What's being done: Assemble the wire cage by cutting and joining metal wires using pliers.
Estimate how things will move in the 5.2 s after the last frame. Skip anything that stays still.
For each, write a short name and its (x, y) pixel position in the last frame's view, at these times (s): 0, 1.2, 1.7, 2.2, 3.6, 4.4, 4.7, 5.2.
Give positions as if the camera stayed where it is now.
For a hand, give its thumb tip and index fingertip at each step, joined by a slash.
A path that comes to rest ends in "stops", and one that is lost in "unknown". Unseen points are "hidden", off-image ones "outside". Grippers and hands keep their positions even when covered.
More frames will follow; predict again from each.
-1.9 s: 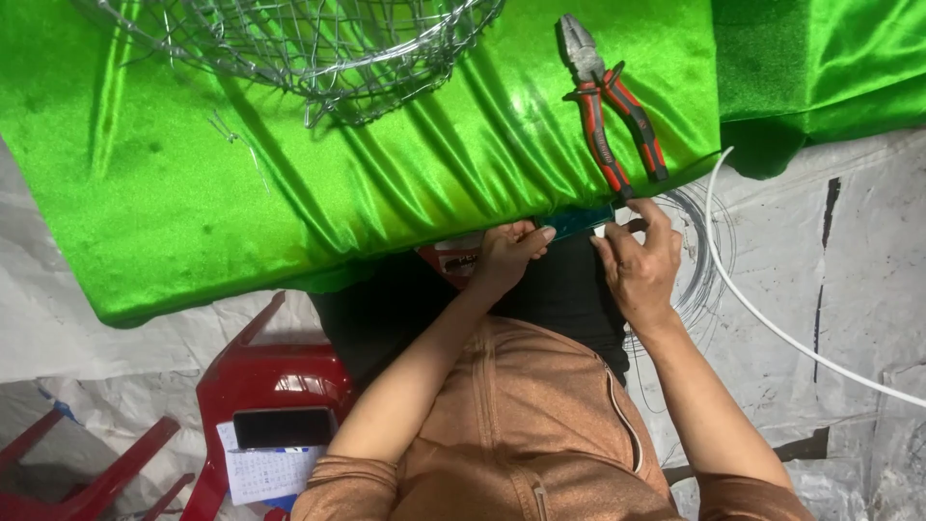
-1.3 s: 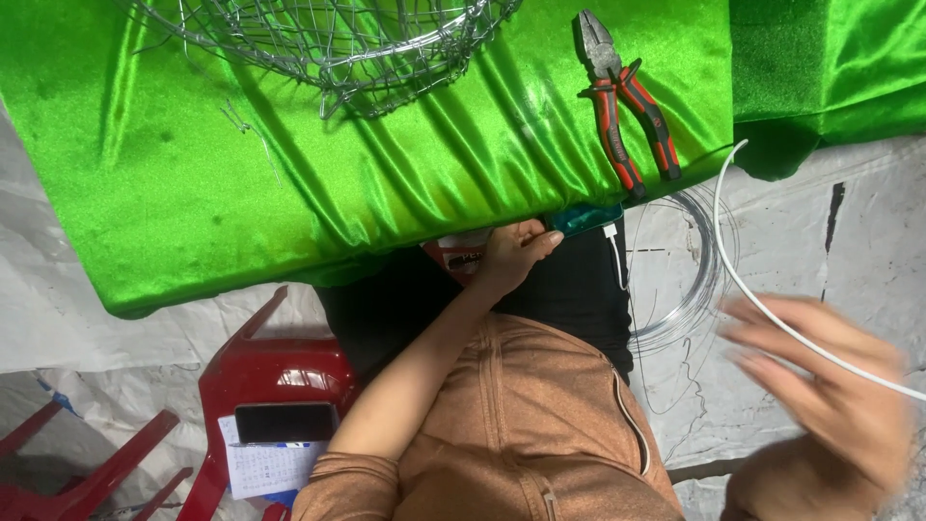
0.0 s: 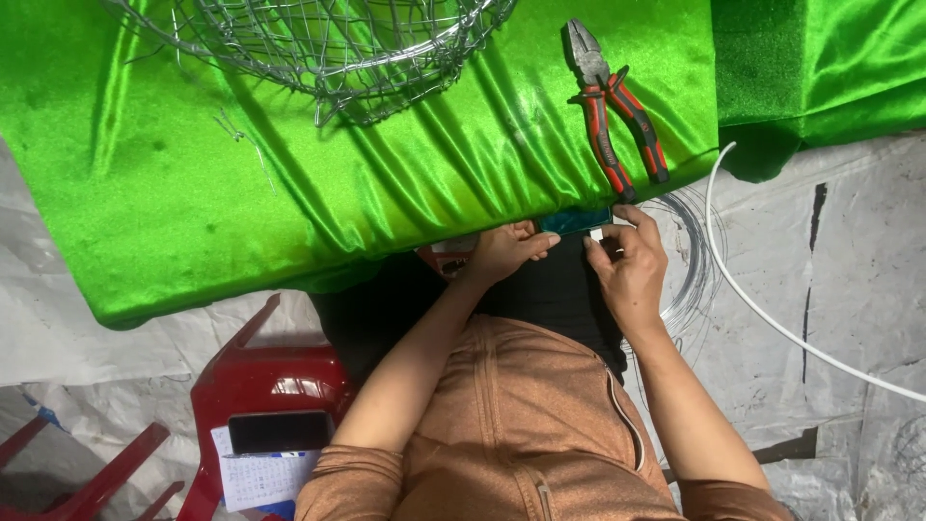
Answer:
red and black pliers: (608, 104) (608, 104) (608, 104) (608, 104) (608, 104) (573, 124) (586, 116) (463, 219)
white USB charging cable: (598, 237) (603, 267) (597, 263) (598, 268) (576, 269) stops
teal power bank: (576, 221) (578, 221) (575, 219) (550, 223) stops
left hand: (555, 241)/(533, 238) (558, 231)/(541, 240) (554, 231)/(535, 236) (552, 258)/(538, 241) (407, 301)/(408, 262) (333, 166)/(314, 133) (325, 157)/(307, 129) (317, 148)/(323, 145)
right hand: (589, 237)/(605, 234) (592, 240)/(592, 245) (588, 232)/(588, 239) (605, 262)/(609, 251) (480, 365)/(476, 357) (572, 167)/(594, 165) (588, 159)/(602, 162) (457, 288)/(440, 249)

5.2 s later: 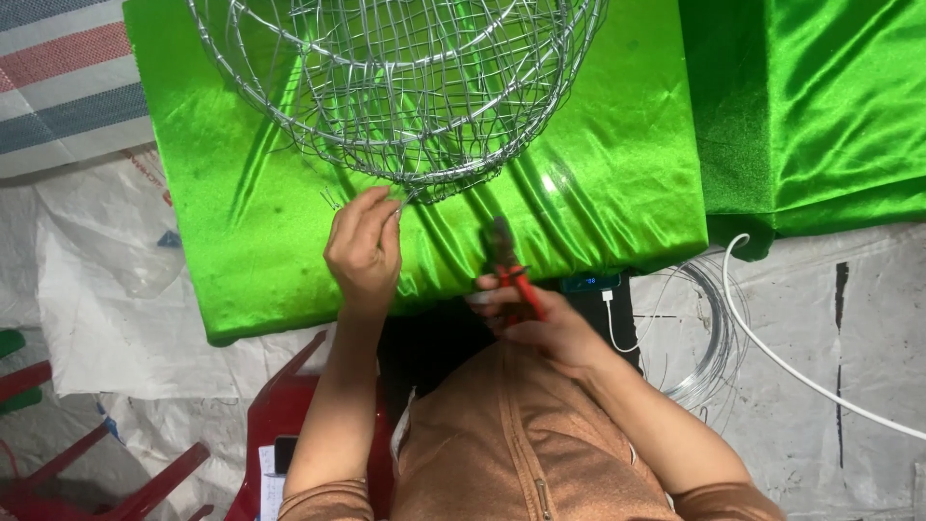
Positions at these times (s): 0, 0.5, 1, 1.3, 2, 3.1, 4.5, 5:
red and black pliers: (511, 272) (428, 260) (434, 259) (455, 261) (411, 261) (472, 264) (429, 230) (431, 229)
left hand: (391, 207)/(396, 205) (396, 201)/(398, 199) (402, 215)/(407, 219) (406, 217)/(408, 219) (398, 287)/(386, 192) (420, 195)/(414, 200) (401, 174)/(403, 194) (404, 176)/(405, 196)
right hand: (500, 334)/(487, 297) (433, 324)/(408, 287) (437, 322)/(414, 286) (459, 329)/(439, 291) (412, 319)/(389, 281) (460, 333)/(450, 295) (424, 307)/(413, 267) (409, 293)/(414, 279)

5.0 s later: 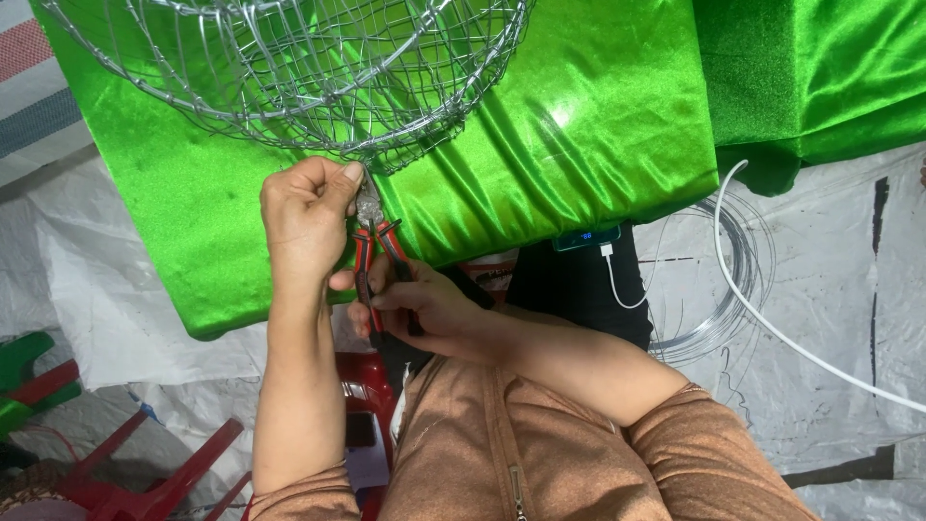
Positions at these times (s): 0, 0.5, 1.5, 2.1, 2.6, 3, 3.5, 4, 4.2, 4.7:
red and black pliers: (375, 239) (376, 242) (369, 238) (373, 237) (393, 246) (412, 252) (431, 237) (424, 248) (416, 264) (432, 260)
left hand: (356, 166)/(360, 189) (345, 180)/(351, 194) (341, 181)/(339, 193) (328, 183)/(333, 195) (350, 198)/(339, 197) (361, 193)/(325, 181) (339, 183)/(340, 181) (373, 190)/(351, 168) (362, 192)/(343, 174) (369, 185)/(361, 176)
right hand: (371, 304)/(374, 289) (373, 316)/(362, 294) (385, 312)/(369, 282) (395, 309)/(382, 280) (410, 319)/(392, 292) (432, 325)/(404, 285) (443, 306)/(421, 276) (433, 332)/(407, 298) (427, 339)/(402, 309) (445, 335)/(417, 300)

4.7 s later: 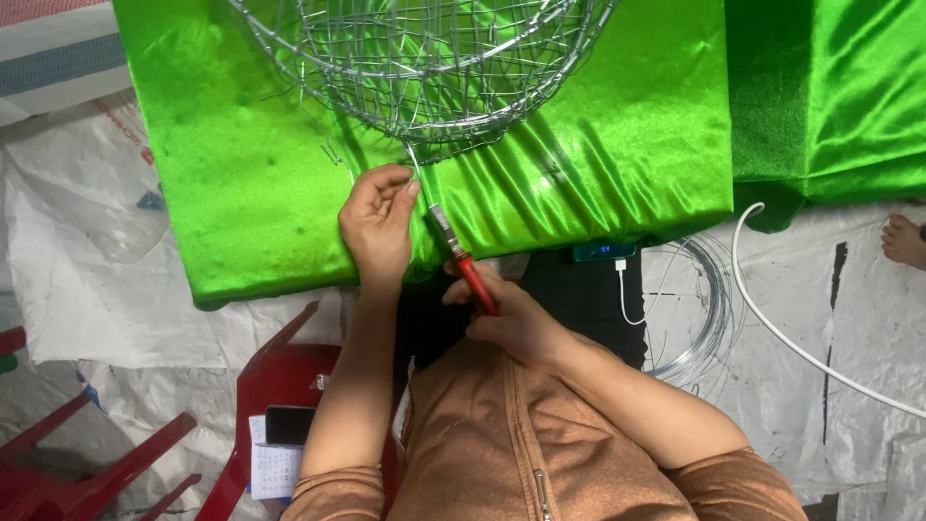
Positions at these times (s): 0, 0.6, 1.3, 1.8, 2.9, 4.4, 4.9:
red and black pliers: (463, 260) (467, 245) (419, 215) (410, 211) (428, 207) (429, 201) (447, 215)
left hand: (414, 183)/(410, 173) (406, 171)/(407, 168) (395, 152)/(397, 155) (391, 147)/(388, 156) (402, 153)/(399, 152) (401, 142)/(398, 162) (402, 158)/(383, 153)
right hand: (467, 334)/(444, 297) (474, 315)/(452, 284) (433, 293)/(399, 237) (425, 286)/(402, 244) (451, 290)/(426, 243) (456, 278)/(434, 235) (453, 284)/(437, 261)

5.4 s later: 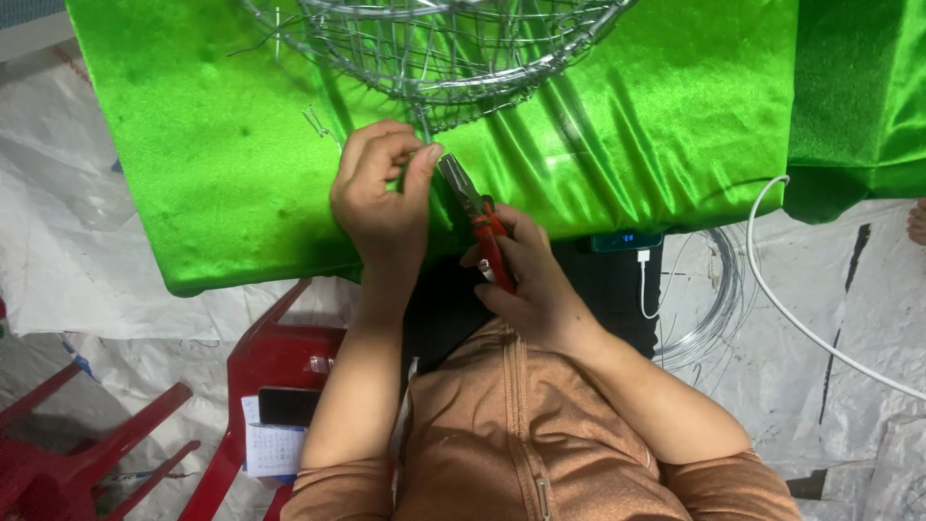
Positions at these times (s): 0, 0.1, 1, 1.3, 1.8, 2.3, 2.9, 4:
red and black pliers: (482, 219) (477, 215) (429, 183) (424, 188) (430, 180) (428, 190) (436, 190) (449, 190)
left hand: (432, 138)/(420, 145) (440, 134)/(429, 144) (418, 82)/(406, 110) (420, 88)/(403, 121) (409, 88)/(386, 127) (416, 94)/(396, 131) (411, 97)/(393, 130) (420, 108)/(414, 131)
right hand: (477, 295)/(463, 261) (476, 294)/(458, 260) (427, 274)/(410, 215) (401, 270)/(403, 234) (425, 277)/(413, 227) (397, 272)/(409, 247) (424, 291)/(404, 237) (420, 272)/(433, 259)

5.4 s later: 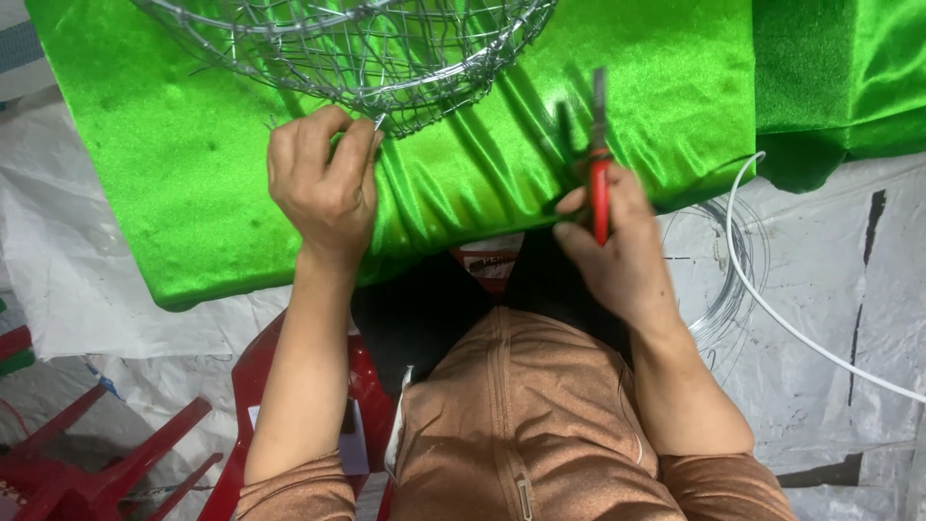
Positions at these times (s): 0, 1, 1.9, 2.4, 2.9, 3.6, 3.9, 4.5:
red and black pliers: (599, 155) (596, 102) (581, 104) stops
left hand: (380, 127)/(370, 128) (370, 124)/(377, 129) (371, 134)/(386, 131) (381, 152)/(394, 135) (384, 148)/(393, 129) (384, 131)/(398, 137) (375, 114)/(387, 124) (384, 100)/(387, 127)
right hand: (560, 228)/(567, 189) (592, 159)/(622, 144) (410, 131)/(399, 127) (390, 133)/(389, 131) (394, 129)/(395, 136) (412, 135)/(407, 138) (406, 127)/(400, 128) (396, 119)/(391, 126)

